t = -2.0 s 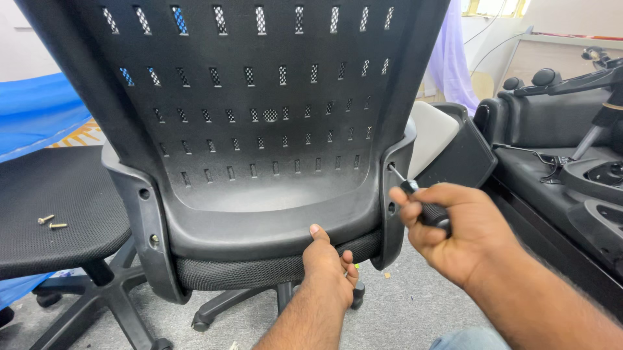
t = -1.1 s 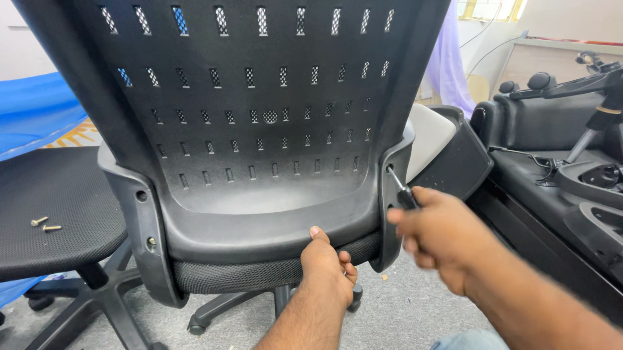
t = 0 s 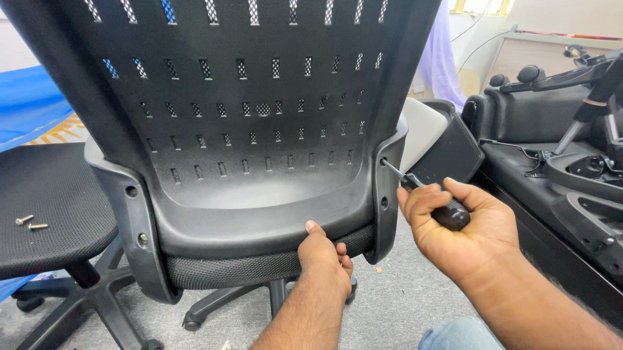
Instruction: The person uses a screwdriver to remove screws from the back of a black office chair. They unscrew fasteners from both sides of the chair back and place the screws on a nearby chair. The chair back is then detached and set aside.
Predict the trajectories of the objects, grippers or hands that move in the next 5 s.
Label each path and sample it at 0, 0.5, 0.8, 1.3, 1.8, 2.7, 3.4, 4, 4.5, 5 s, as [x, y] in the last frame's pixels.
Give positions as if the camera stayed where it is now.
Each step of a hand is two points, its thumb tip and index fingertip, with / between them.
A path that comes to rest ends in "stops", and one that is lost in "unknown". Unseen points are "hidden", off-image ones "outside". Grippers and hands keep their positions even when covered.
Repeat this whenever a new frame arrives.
black-handled screwdriver: [421, 190] [417, 198] [422, 192] [409, 194] [410, 189] [403, 197] [399, 191] [411, 191] [400, 203] [400, 206]
left hand: [308, 226]/[333, 239] [310, 223]/[334, 237] [307, 224]/[329, 238] [308, 227]/[330, 240] [308, 228]/[328, 242] [307, 227]/[328, 242] [306, 227]/[329, 244] [305, 231]/[328, 246] [298, 224]/[323, 240] [446, 221]/[400, 225]
right hand: [435, 183]/[412, 192] [406, 223]/[408, 203] [451, 189]/[410, 191] [401, 226]/[400, 187] [411, 194]/[409, 189] [389, 216]/[389, 212] [390, 203]/[394, 199] [425, 182]/[398, 190] [406, 190]/[392, 198] [413, 202]/[403, 208]

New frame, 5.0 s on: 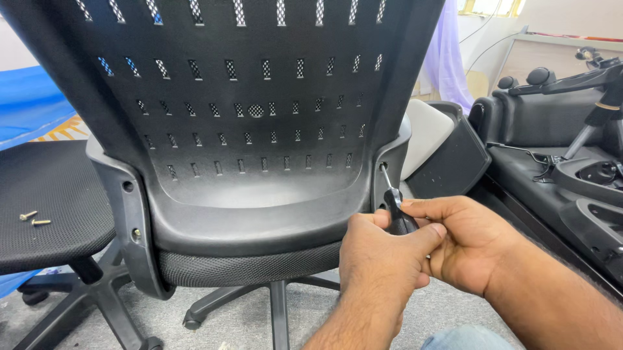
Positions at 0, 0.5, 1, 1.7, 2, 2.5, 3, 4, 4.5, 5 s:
black-handled screwdriver: [397, 209] [401, 210] [402, 198] [396, 204] [398, 200] [388, 202] [364, 219] [338, 231] [345, 229] [336, 238]
black office chair with perforated backrest: [258, 152] [258, 152] [258, 152] [267, 152] [268, 155] [267, 163] [254, 165] [249, 165] stops
left hand: [442, 227]/[396, 229] [399, 208]/[410, 225] [409, 190]/[420, 212] [436, 232]/[379, 228] [422, 236]/[380, 224] [405, 230]/[377, 224] [368, 245]/[354, 238] [329, 245]/[324, 244] [326, 279]/[321, 249] [336, 254]/[327, 267]
right hand: [410, 205]/[400, 212] [394, 184]/[389, 208] [410, 160]/[404, 176] [393, 171]/[382, 183] [392, 173]/[384, 184] [392, 173]/[380, 180] [391, 181]/[382, 185] [389, 199]/[389, 199] [385, 200]/[382, 199] [387, 203]/[381, 204]

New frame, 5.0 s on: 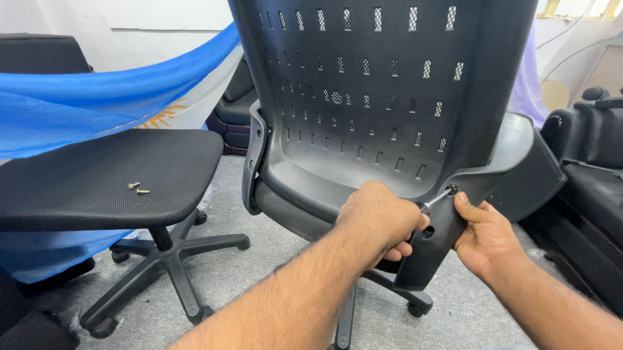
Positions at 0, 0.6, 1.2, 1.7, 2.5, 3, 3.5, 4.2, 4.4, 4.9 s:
black-handled screwdriver: [422, 209] [436, 197] [428, 201] [403, 232] [401, 222] [400, 216] [401, 217] [415, 213] [420, 212] [474, 226]
left hand: [422, 222]/[410, 235] [417, 254]/[399, 211] [432, 228]/[395, 211] [408, 203]/[413, 227] [425, 224]/[418, 216] [406, 189]/[416, 215] [410, 189]/[414, 212] [386, 277]/[387, 228] [393, 260]/[412, 236] [497, 252]/[455, 236]
right hand: [462, 194]/[454, 195] [456, 194]/[452, 194] [454, 193]/[447, 193] [453, 194]/[446, 193] [451, 193]/[448, 193] [453, 195]/[452, 199] [438, 200]/[424, 216] [430, 192]/[419, 197] [433, 191]/[422, 196] [476, 206]/[451, 208]

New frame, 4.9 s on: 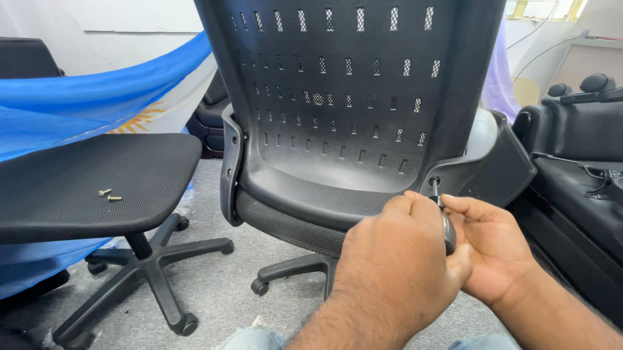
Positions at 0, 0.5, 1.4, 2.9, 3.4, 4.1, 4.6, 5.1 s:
black-handled screwdriver: [441, 216] [464, 216] [504, 215] [491, 208] [494, 202] [497, 203] [508, 198] [490, 194]
black office chair with perforated backrest: [320, 141] [320, 141] [320, 141] [337, 133] [342, 135] stops
left hand: [458, 239]/[422, 226] [473, 241]/[491, 207] [521, 258]/[511, 213] [395, 210]/[392, 216] [391, 208]/[391, 214] [375, 200]/[400, 216] [377, 202]/[401, 223] [382, 208]/[398, 223]
right hand: [444, 197]/[421, 199] [476, 192]/[458, 192] [512, 191]/[481, 187] [497, 190]/[478, 194] [503, 182]/[483, 188] [493, 205]/[489, 195] [539, 198]/[503, 207] [485, 218]/[489, 197]

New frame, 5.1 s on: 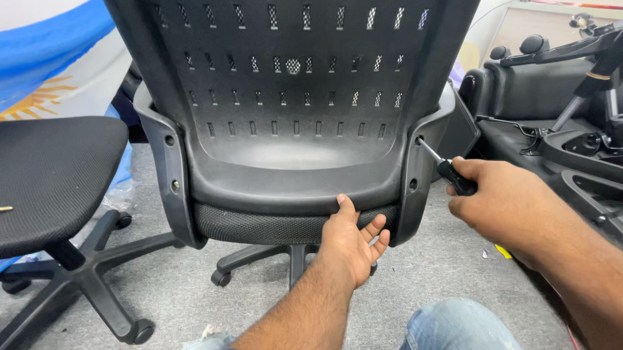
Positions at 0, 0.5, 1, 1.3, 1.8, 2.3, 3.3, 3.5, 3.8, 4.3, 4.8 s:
black-handled screwdriver: [453, 174] [464, 177] [472, 177] [451, 180] [439, 177] [441, 164] [440, 154] [427, 149] [444, 148] [421, 160] [427, 159]
black office chair with perforated backrest: [294, 115] [291, 113] [288, 106] [293, 111] [273, 117] [271, 115] [277, 115] [278, 115] [274, 118] [272, 116] [271, 113]
left hand: [341, 195]/[359, 208] [329, 189]/[363, 208] [337, 183]/[340, 195] [340, 188]/[361, 204] [327, 193]/[351, 210] [326, 196]/[347, 211] [327, 188]/[347, 204] [328, 189]/[349, 205] [325, 190]/[345, 205] stops
right hand: [448, 200]/[451, 176] [490, 177]/[457, 189] [503, 183]/[478, 199] [452, 186]/[451, 169] [439, 184]/[435, 160] [450, 159]/[435, 163] [441, 155]/[437, 153] [435, 176]/[424, 174] [471, 138]/[443, 150] [420, 169]/[428, 163] [426, 179]/[428, 154]

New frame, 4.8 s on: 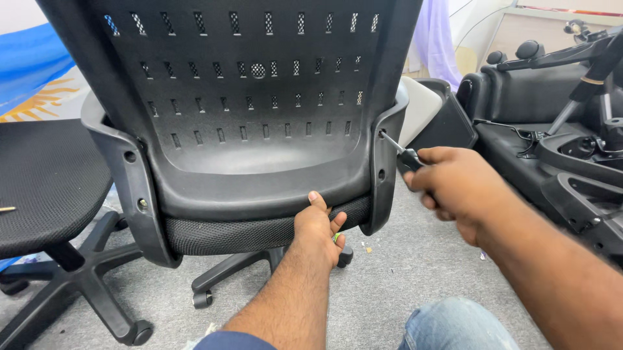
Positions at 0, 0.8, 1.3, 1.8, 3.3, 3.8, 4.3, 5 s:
black-handled screwdriver: [412, 160] [409, 161] [420, 164] [424, 167] [410, 164] [424, 160] [414, 169] [412, 172]
right hand: [410, 180]/[413, 156] [406, 179]/[404, 154] [428, 151]/[413, 160] [426, 162]/[421, 154] [412, 191]/[408, 157] [437, 153]/[417, 164] [411, 191]/[419, 162] [413, 178]/[407, 165]

